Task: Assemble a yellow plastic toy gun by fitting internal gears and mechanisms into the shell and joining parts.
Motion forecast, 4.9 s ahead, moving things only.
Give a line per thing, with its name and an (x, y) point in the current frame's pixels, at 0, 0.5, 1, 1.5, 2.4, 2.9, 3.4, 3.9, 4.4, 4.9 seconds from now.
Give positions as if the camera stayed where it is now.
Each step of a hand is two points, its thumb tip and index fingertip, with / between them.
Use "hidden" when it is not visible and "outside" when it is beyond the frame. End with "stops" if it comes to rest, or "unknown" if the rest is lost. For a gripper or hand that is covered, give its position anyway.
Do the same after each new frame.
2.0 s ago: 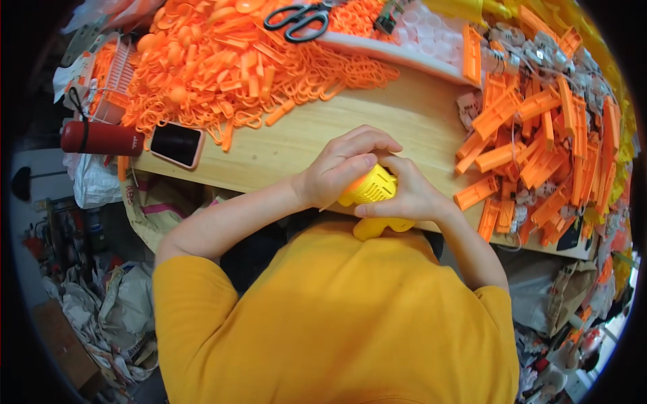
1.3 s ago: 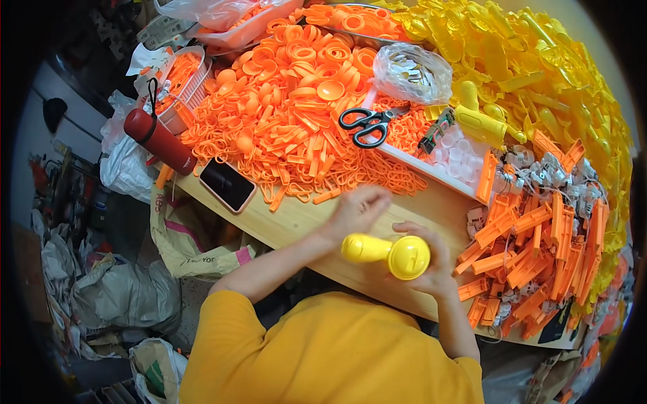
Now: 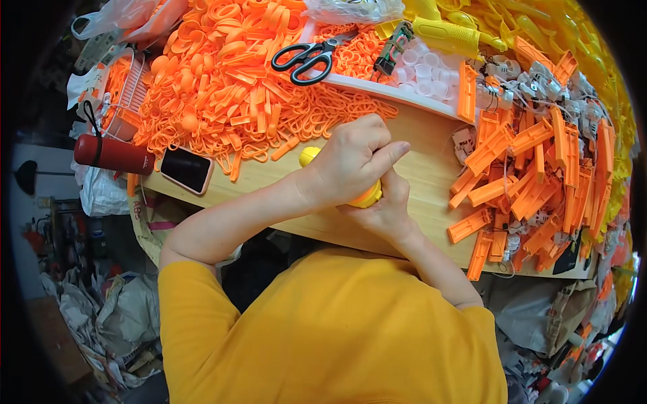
yellow toy gun: (362, 192) (353, 210) (352, 176) (353, 174) (376, 181) (382, 181) (393, 197) (383, 210) (382, 222) (388, 206)
large orange dome cap: hidden hidden (369, 175) (371, 175) (397, 141) (399, 179) (407, 154) (389, 168) (383, 176) (396, 163)
small orange dome cap: (189, 122) (189, 122) (189, 122) (192, 105) (283, 98) (337, 152) (335, 159) (325, 185) (328, 201) (336, 174)
left hand: (402, 147)/(375, 155) (388, 165)/(370, 172) (258, 99)/(246, 93) (203, 105)/(183, 97) (281, 114)/(280, 80) (334, 153)/(342, 132) (335, 175)/(343, 143) (329, 144)/(336, 163) (338, 156)/(346, 182) (307, 148)/(304, 145)
right hand: (338, 195)/(357, 160) (332, 206)/(348, 178) (341, 196)/(366, 159) (341, 192)/(370, 155) (379, 156)/(376, 143) (369, 195)/(400, 156) (399, 166)/(387, 155) (383, 183)/(374, 173) (380, 188)/(365, 182) (387, 174)/(376, 169)

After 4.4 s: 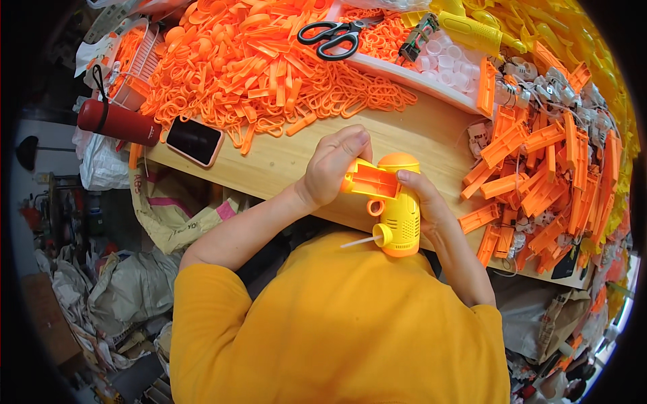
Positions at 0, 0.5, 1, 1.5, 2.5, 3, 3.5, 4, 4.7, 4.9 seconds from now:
yellow toy gun: (398, 205) (403, 190) (411, 168) (392, 169) (376, 194) (398, 170) (415, 156) (423, 156) (429, 155) (440, 147)
large orange dome cap: (398, 161) (410, 149) hidden hidden hidden (387, 129) (415, 114) hidden hidden hidden
small orange dome cap: (346, 178) (352, 154) (378, 114) (333, 149) (337, 150) (339, 151) (359, 122) (374, 120) (380, 111) (393, 94)
orange sight rail piece: (301, 124) (303, 121) (304, 119) (361, 106) (404, 147) (421, 166) hidden hidden hidden hidden
left hand: (359, 133)/(364, 161) (324, 126)/(320, 123) (306, 123)/(300, 115) (352, 111)/(356, 104) (387, 153)/(395, 147) (279, 127)/(267, 121) (267, 122)/(259, 121) (250, 125)/(245, 123) (188, 112)/(183, 113) (210, 97)/(207, 96)
right hand: (398, 170)/(380, 164) (405, 157)/(392, 153) (442, 153)/(408, 142) (428, 148)/(377, 151) (393, 159)/(367, 159) (423, 153)/(388, 146) (441, 147)/(403, 137) (451, 149)/(418, 135) (461, 149)/(426, 131) (472, 145)/(435, 120)

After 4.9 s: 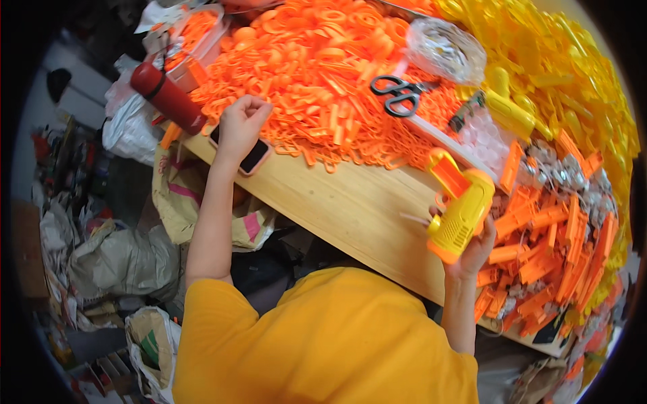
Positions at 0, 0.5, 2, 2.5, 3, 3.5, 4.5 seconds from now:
yellow toy gun: (461, 210) (470, 209) (457, 203) (405, 224) (378, 212) (388, 221) (388, 221)
large orange dome cap: hidden hidden hidden (404, 194) (360, 200) stops
small orange dome cap: (435, 158) (461, 150) (466, 146) (362, 215) (345, 246) stops
small orange ring: hidden (397, 198) (432, 203) (423, 215) (414, 227) (404, 238) (404, 238)
left hand: (266, 110)/(263, 108) (394, 181)/(404, 184) (442, 248)/(435, 197) (362, 177)/(353, 161) (398, 157)/(401, 143) (395, 151)/(397, 145) (371, 136)/(365, 124)
right hand: (488, 213)/(462, 186) (505, 217)/(473, 189) (471, 205)/(468, 186) (411, 227)/(418, 201) (388, 218)/(386, 189) (452, 71)/(452, 69) (462, 49)/(466, 52)

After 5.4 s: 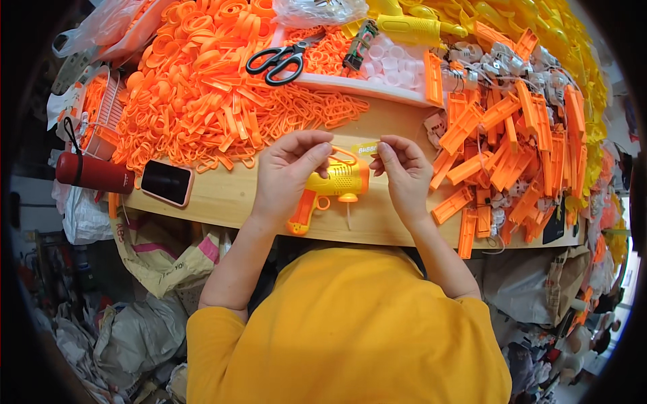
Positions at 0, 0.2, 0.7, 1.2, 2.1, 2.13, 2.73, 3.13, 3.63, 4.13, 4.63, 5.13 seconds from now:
yellow toy gun: (334, 182) (334, 182) (334, 182) (334, 182) (334, 182) (334, 182) (334, 182) (325, 182) (325, 188) (321, 188) (326, 178) (364, 164)
small orange dome cap: (297, 230) hidden hidden hidden hidden hidden hidden (297, 230) (297, 230) (298, 232) (300, 229) (364, 229)
small orange ring: (348, 199) (348, 199) (348, 199) (348, 199) (348, 199) (348, 199) (348, 199) hidden hidden hidden (346, 196) (358, 174)
orange oval frame: (343, 156) (356, 163) (363, 166) (364, 164) (357, 164) (357, 164) (349, 166) (319, 175) (319, 178) (314, 183) (314, 177) hidden
Bubble label plate: (367, 148) (362, 163) (367, 166) (365, 164) (356, 165) (356, 165) (351, 166) (320, 175) (321, 177) (316, 182) (316, 176) hidden
left hand: (325, 148)/(328, 137) (337, 160)/(343, 151) (340, 167)/(347, 156) (339, 165)/(344, 154) (336, 164)/(340, 156) (336, 164)/(340, 155) (337, 173)/(340, 151) (307, 182)/(313, 167) (311, 185)/(319, 171) (306, 180)/(311, 162) (304, 181)/(306, 159) (306, 140)/(303, 127)
right hand: (383, 146)/(380, 138) (380, 160)/(376, 151) (390, 163)/(385, 154) (383, 163)/(377, 152) (384, 165)/(373, 154) (383, 164)/(374, 153) (371, 161)/(377, 151) (342, 165)/(346, 142) (336, 171)/(338, 165) (329, 178)/(338, 168) (345, 177)/(359, 143) (338, 183)/(368, 118)

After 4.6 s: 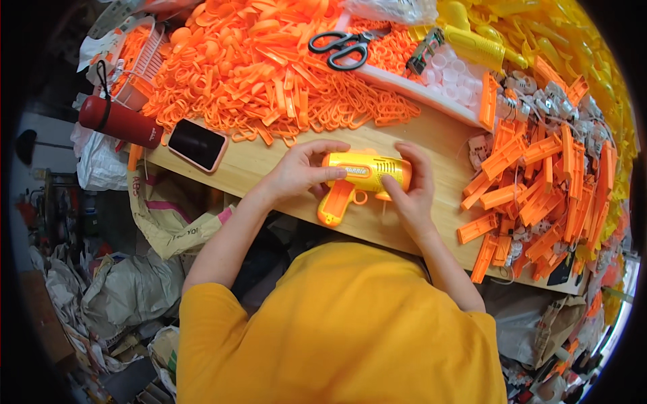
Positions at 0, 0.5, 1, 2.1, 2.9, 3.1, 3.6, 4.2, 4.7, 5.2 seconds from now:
yellow toy gun: (362, 174) (405, 169) (353, 187) (367, 186) stops
large orange dome cap: (327, 167) hidden hidden (400, 173) (400, 173) (400, 173) (400, 173) hidden hidden hidden
small orange dome cap: (328, 220) (395, 234) (389, 225) stops
small orange ring: (383, 197) (404, 180) hidden (340, 201) stops
orange oval frame: hidden hidden hidden (328, 102) (309, 96) (320, 83) (367, 108) (385, 124) (395, 159) (394, 161)
Bubble label plate: hidden hidden hidden hidden outside outside (378, 101) (408, 140) (397, 159) (393, 161)
left hand: (343, 173)/(348, 151) (354, 132)/(353, 118) (335, 84)/(327, 83) (318, 108)/(318, 99) (305, 97)/(308, 91) (303, 82)/(309, 76) (357, 87)/(362, 93) (371, 131)/(374, 124) (373, 153)/(381, 143) (374, 155)/(381, 145)
right hand: (386, 178)/(406, 148) (381, 183)/(423, 126) (328, 191)/(325, 152) outside outside outside (391, 115)/(392, 107) (427, 149)/(423, 143) (418, 162)/(414, 152) (416, 166)/(407, 154)

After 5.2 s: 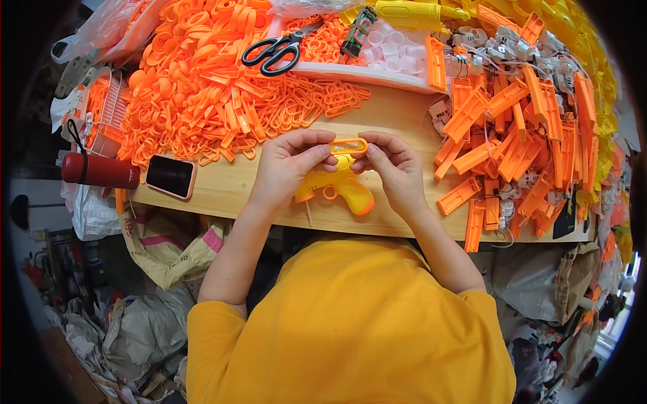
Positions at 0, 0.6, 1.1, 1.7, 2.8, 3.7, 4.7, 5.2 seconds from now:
yellow toy gun: (335, 178) (335, 178) (335, 178) (337, 171) (327, 175) (163, 181) hidden hidden
orange oval frame: (348, 146) (348, 149) (344, 143) (331, 164) (329, 167) hidden hidden hidden
Bubble label plate: (347, 146) (347, 149) (344, 141) (330, 164) (331, 167) hidden hidden hidden
yellow gun shell half: (408, 14) (408, 14) (408, 14) (408, 14) (408, 14) (408, 14) (415, 8) outside
left hand: (326, 146)/(331, 134) (327, 149)/(333, 138) (337, 148)/(344, 143) (324, 172)/(323, 156) (317, 173)/(318, 154) (166, 202)/(154, 189) (408, 24)/outside outside
right hand: (371, 146)/(361, 136) (374, 146)/(369, 134) (361, 166)/(371, 155) (357, 160)/(353, 144) (345, 160)/(347, 151) (365, 146)/(358, 142) (381, 172)/(381, 153) (410, 139)/(421, 119)

